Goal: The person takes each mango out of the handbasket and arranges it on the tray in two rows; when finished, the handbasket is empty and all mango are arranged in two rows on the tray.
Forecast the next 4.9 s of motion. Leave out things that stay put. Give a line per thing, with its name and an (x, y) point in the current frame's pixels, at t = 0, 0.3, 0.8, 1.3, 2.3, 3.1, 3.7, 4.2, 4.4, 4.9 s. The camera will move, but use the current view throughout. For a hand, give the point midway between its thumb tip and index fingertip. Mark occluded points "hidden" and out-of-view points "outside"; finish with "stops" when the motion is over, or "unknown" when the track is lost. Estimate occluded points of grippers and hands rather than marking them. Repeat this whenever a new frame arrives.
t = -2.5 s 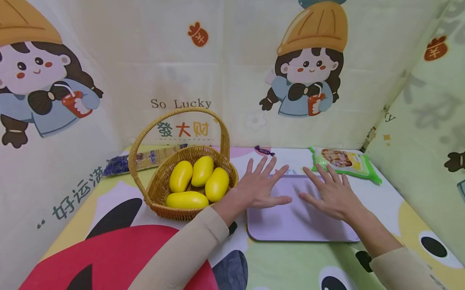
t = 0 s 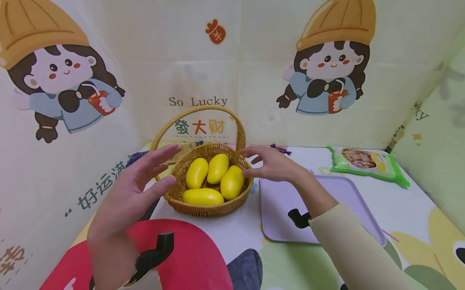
yellow mango: (203, 197) (203, 197) (203, 197) (203, 197) (202, 198) (205, 196) (206, 189) (220, 176) (230, 172) (259, 167)
left hand: (174, 162) (144, 160) (149, 167) (163, 181) (169, 192) stops
right hand: (240, 164) (228, 167) (206, 179) (197, 182) (190, 196) (194, 199) (195, 189) (211, 174) (222, 168) (253, 162)

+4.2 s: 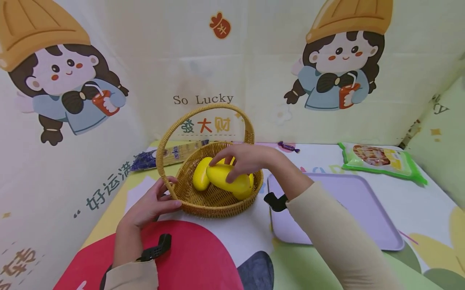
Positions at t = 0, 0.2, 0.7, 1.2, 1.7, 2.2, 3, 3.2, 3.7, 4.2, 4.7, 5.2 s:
yellow mango: (228, 178) (238, 174) (267, 168) (282, 171) (291, 180) (290, 186) (286, 187) (283, 187) (272, 183) stops
right hand: (218, 176) (230, 169) (261, 162) (278, 166) (286, 175) (285, 181) (284, 180) (284, 182) (281, 174) (256, 162) (235, 163) (229, 168)

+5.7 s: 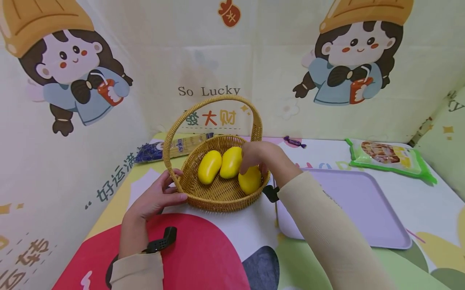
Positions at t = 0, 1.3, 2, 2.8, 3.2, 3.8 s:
yellow mango: (249, 178) (250, 176) (250, 168) (245, 155) (259, 150) (290, 153)
right hand: (243, 170) (238, 177) (238, 171) (239, 161) (254, 157) (284, 158)

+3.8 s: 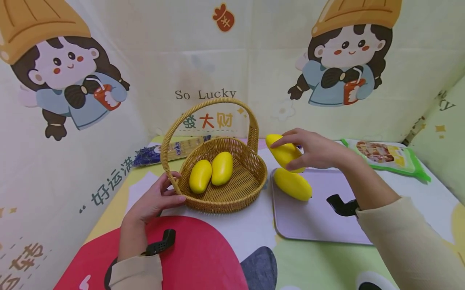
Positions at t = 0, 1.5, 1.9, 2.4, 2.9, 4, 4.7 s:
yellow mango: (285, 153) (343, 177) (346, 183) stops
right hand: (279, 158) (338, 177) (341, 184) (338, 185) (338, 183) (325, 162) (278, 154)

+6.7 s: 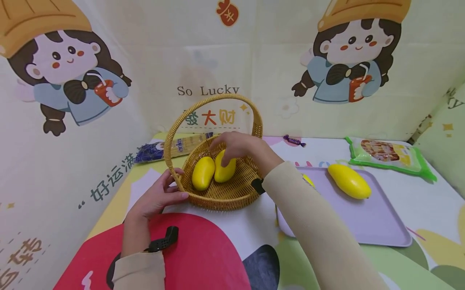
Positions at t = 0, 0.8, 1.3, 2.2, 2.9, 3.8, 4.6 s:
yellow mango: (225, 167) (225, 168) (228, 174) (233, 168) (251, 158) (285, 156) (307, 176)
right hand: (215, 159) (220, 169) (223, 175) (225, 169) (243, 157) (277, 150) (300, 168)

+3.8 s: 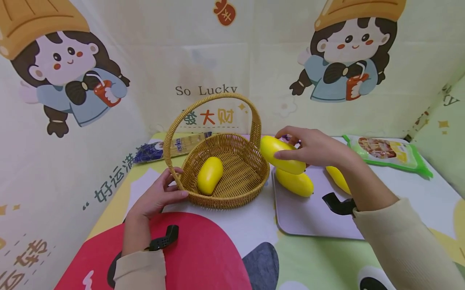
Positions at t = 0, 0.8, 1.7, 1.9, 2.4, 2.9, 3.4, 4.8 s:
yellow mango: (283, 155) (304, 174) (311, 203) (310, 208) (310, 211) (306, 212) (303, 212) (301, 213)
right hand: (275, 149) (298, 166) (303, 199) (302, 203) (303, 208) (301, 207) (298, 207) (287, 181)

